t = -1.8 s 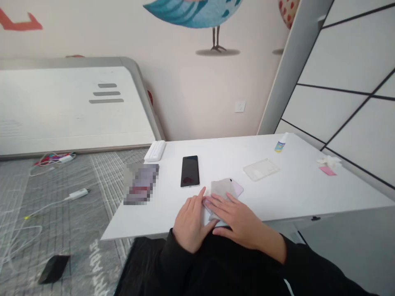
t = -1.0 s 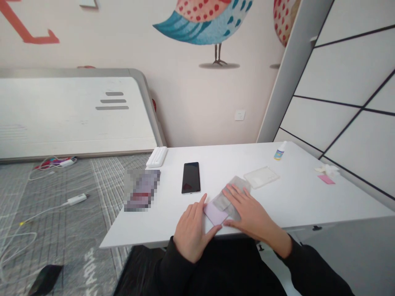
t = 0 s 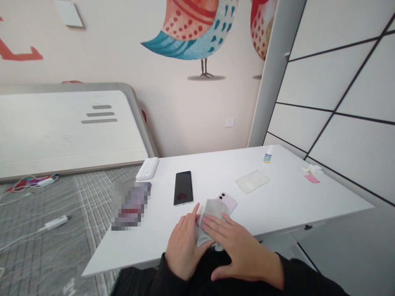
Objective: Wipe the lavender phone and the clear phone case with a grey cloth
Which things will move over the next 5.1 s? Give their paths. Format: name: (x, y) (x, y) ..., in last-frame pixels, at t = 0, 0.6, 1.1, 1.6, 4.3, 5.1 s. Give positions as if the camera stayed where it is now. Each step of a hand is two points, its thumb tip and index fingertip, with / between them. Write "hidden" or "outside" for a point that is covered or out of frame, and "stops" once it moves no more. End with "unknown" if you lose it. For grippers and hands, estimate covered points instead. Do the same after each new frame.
lavender phone: (220, 210) (220, 209) (215, 215) (208, 217) (213, 216) (211, 213)
grey cloth: (212, 218) (215, 222) (225, 204) (218, 208) (206, 227) (227, 197)
left hand: (211, 234)/(199, 204) (209, 234)/(200, 205) (210, 234)/(198, 203) (205, 234)/(185, 199) (219, 213)/(221, 205) (208, 221)/(210, 219)
right hand: (216, 263)/(206, 215) (216, 255)/(210, 211) (214, 230)/(213, 201) (218, 223)/(208, 203) (215, 217)/(208, 211) (235, 198)/(229, 182)

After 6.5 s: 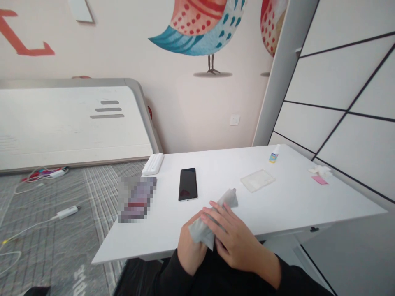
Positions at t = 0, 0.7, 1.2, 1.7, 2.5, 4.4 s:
lavender phone: (214, 216) (215, 209) (213, 213) (213, 205) stops
grey cloth: (210, 220) (211, 209) (210, 213) (222, 199) (213, 206) (201, 218)
left hand: (210, 223)/(216, 217) (209, 219)/(215, 217) (208, 219)/(215, 217) (208, 217)/(213, 208) (208, 218)/(213, 215) (208, 218)/(211, 219)
right hand: (223, 228)/(205, 209) (227, 226)/(208, 203) (229, 230)/(210, 202) (221, 223)/(217, 193) (208, 239)/(208, 197) (203, 244)/(198, 209)

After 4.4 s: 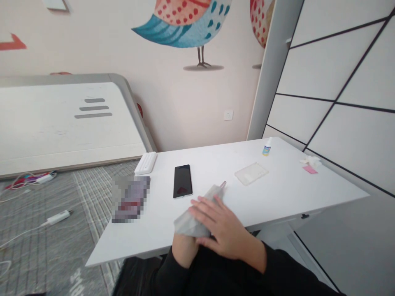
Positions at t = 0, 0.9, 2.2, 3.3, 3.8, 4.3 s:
lavender phone: (209, 206) (218, 211) (193, 215) (192, 211) (202, 199) (216, 172)
grey cloth: (196, 216) (228, 188) (204, 238) (190, 256) (226, 230) (251, 204)
left hand: (203, 215)/(206, 217) (204, 228)/(218, 215) (173, 213)/(206, 203) (182, 205)/(208, 193) (199, 172)/(199, 165) (224, 171)/(218, 159)
right hand: (198, 242)/(192, 208) (227, 189)/(217, 186) outside/(188, 230) (184, 295)/(184, 222) (217, 236)/(218, 217) (258, 194)/(251, 190)

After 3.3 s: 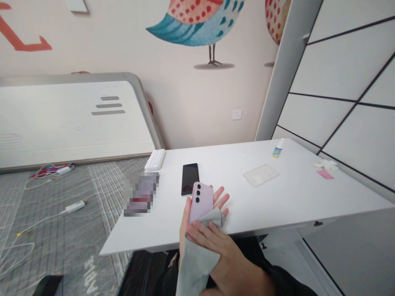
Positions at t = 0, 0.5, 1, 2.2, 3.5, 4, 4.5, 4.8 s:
lavender phone: (201, 209) (210, 197) (224, 171) (219, 174) stops
grey cloth: (199, 253) (234, 230) (260, 206) (307, 193) (305, 190) (254, 212) (239, 222) (241, 220)
clear phone case: (261, 175) (261, 175) (261, 175) (263, 184) (263, 186) (242, 215) (248, 211) (246, 211)
left hand: (191, 202)/(216, 191) (209, 170)/(208, 163) (231, 170)/(226, 158) (260, 202)/(255, 179) (260, 200)/(253, 179) (240, 235)/(228, 199) stops
right hand: (193, 291)/(193, 219) (225, 235)/(226, 216) (269, 195)/(261, 190) (324, 195)/(308, 182) (325, 191)/(311, 183) (247, 230)/(241, 213) (238, 237)/(233, 211) (238, 237)/(234, 208)

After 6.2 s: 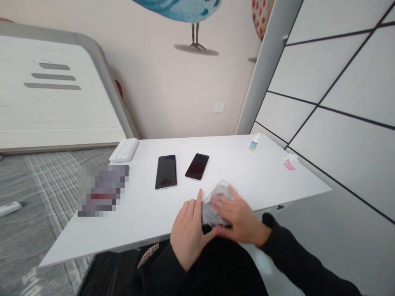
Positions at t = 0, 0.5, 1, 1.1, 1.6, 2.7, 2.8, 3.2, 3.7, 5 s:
grey cloth: (216, 206) (214, 199) (222, 195) (219, 212) (218, 208) (215, 207) (219, 193) (217, 199) (216, 202) (218, 198)
left hand: (215, 222)/(203, 190) (214, 219)/(202, 191) (214, 220)/(204, 192) (214, 220)/(205, 192) (213, 219)/(206, 192) (212, 219)/(202, 189) (213, 219)/(201, 190) (211, 220)/(200, 190) (209, 220)/(199, 189) (214, 222)/(205, 203)
right hand: (219, 230)/(211, 204) (214, 219)/(207, 200) (222, 221)/(214, 203) (224, 228)/(215, 207) (219, 227)/(214, 206) (209, 239)/(205, 200) (209, 238)/(206, 199) (212, 229)/(206, 200) (214, 226)/(206, 207) (216, 199)/(210, 199)

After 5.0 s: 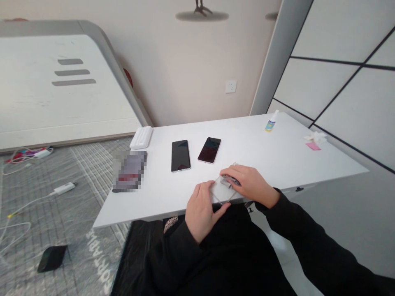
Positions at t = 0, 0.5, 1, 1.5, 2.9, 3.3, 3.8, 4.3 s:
grey cloth: (230, 179) (232, 177) (220, 196) (242, 166) (229, 164) (225, 164) (227, 195) (223, 163)
left hand: (227, 201)/(217, 183) (228, 201)/(215, 182) (228, 202)/(214, 178) (228, 199)/(217, 179) (222, 200)/(223, 198) (219, 202)/(226, 196) (218, 205)/(227, 200) (217, 204)/(224, 200)
right hand: (228, 180)/(223, 180) (227, 180)/(223, 180) (218, 187)/(214, 191) (238, 170)/(236, 175) (228, 169)/(223, 170) (225, 173)/(222, 175) (222, 184)/(221, 184) (222, 170)/(221, 172)

